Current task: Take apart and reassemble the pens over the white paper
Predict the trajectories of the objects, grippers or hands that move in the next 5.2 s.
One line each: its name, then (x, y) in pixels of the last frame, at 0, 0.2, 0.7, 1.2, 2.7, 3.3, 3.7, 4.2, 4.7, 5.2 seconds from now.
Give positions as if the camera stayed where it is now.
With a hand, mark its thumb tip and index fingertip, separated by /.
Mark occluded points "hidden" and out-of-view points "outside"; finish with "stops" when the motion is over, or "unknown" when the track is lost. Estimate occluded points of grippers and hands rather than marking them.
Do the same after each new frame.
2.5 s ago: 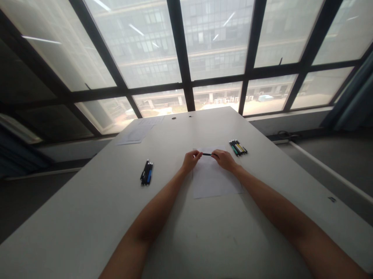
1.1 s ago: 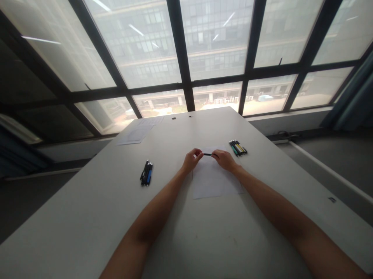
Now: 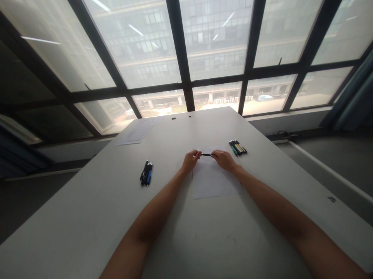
green and black pen: (210, 155) (210, 155) (210, 155) (210, 155) (208, 147) (214, 148) (223, 150) (224, 152) (224, 153) (226, 150)
left hand: (201, 152)/(201, 157) (201, 152)/(201, 158) (203, 155)/(202, 154) (202, 153)/(201, 158) (199, 151)/(199, 151) (203, 153)/(204, 151) (195, 148)/(198, 147) (196, 148)/(199, 148) (198, 150)/(200, 150) (198, 152)/(201, 151)
right hand: (211, 156)/(211, 157) (211, 156)/(212, 157) (212, 156)/(212, 157) (211, 156)/(212, 157) (212, 153)/(210, 156) (219, 143)/(215, 146) (230, 141)/(228, 144) (235, 138)/(229, 148) (232, 139)/(229, 149) (231, 140)/(225, 144)

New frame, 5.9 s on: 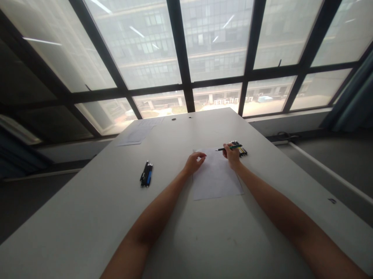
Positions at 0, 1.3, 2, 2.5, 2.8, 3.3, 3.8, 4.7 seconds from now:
green and black pen: (229, 148) (220, 153) (221, 152) (220, 153) (217, 152) stops
left hand: (204, 158)/(206, 157) (207, 163)/(208, 160) (207, 163)/(208, 160) (204, 157)/(206, 153) (208, 159)/(209, 153) (211, 164)/(211, 160) stops
right hand: (223, 144)/(225, 148) (213, 156)/(216, 158) (214, 154)/(217, 156) (218, 152)/(217, 145) (218, 155)/(214, 144) (218, 155)/(213, 149) (218, 156)/(213, 151) (215, 151)/(213, 148)

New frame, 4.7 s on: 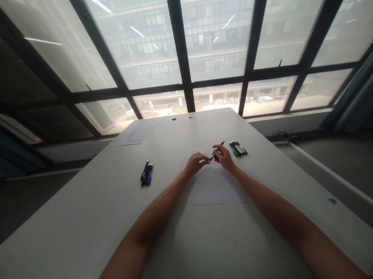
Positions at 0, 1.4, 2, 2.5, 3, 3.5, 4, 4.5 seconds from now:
green and black pen: (217, 151) (244, 136) (244, 147) stops
left hand: (210, 162)/(209, 161) (202, 160)/(203, 157) stops
right hand: (215, 151)/(214, 148) (244, 137)/(245, 138) (242, 145)/(245, 146) (243, 147)/(244, 146) (243, 144)/(244, 146) (228, 143)/(227, 145) (218, 157)/(215, 157) (219, 158)/(217, 159)

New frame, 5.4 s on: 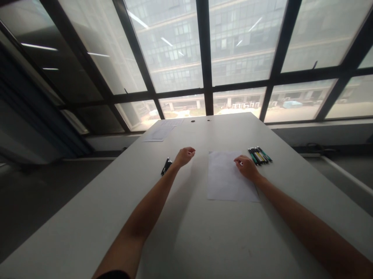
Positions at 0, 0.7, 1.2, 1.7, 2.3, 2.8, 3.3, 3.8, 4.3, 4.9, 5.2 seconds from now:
black pen: (165, 166) (165, 166) (163, 167) (172, 155) (226, 159) (231, 152) stops
left hand: (194, 153)/(195, 152) (167, 159)/(164, 161) (167, 161)/(165, 162) (174, 148)/(172, 152) (221, 147)/(218, 150) (220, 150)/(219, 150) stops
right hand: (237, 162)/(234, 163) (236, 162)/(234, 163) (236, 162)/(234, 163) (236, 161)/(233, 162) (235, 160)/(232, 161) (240, 154)/(241, 153) (242, 152)/(242, 152) stops

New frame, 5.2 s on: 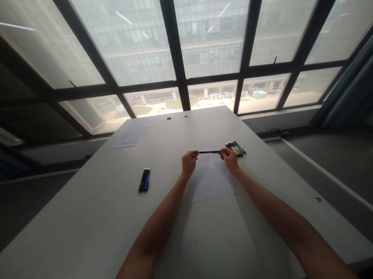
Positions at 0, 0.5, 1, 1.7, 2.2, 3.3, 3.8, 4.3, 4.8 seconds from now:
left hand: (199, 154)/(199, 153) (195, 162)/(196, 160) (195, 161)/(195, 161) stops

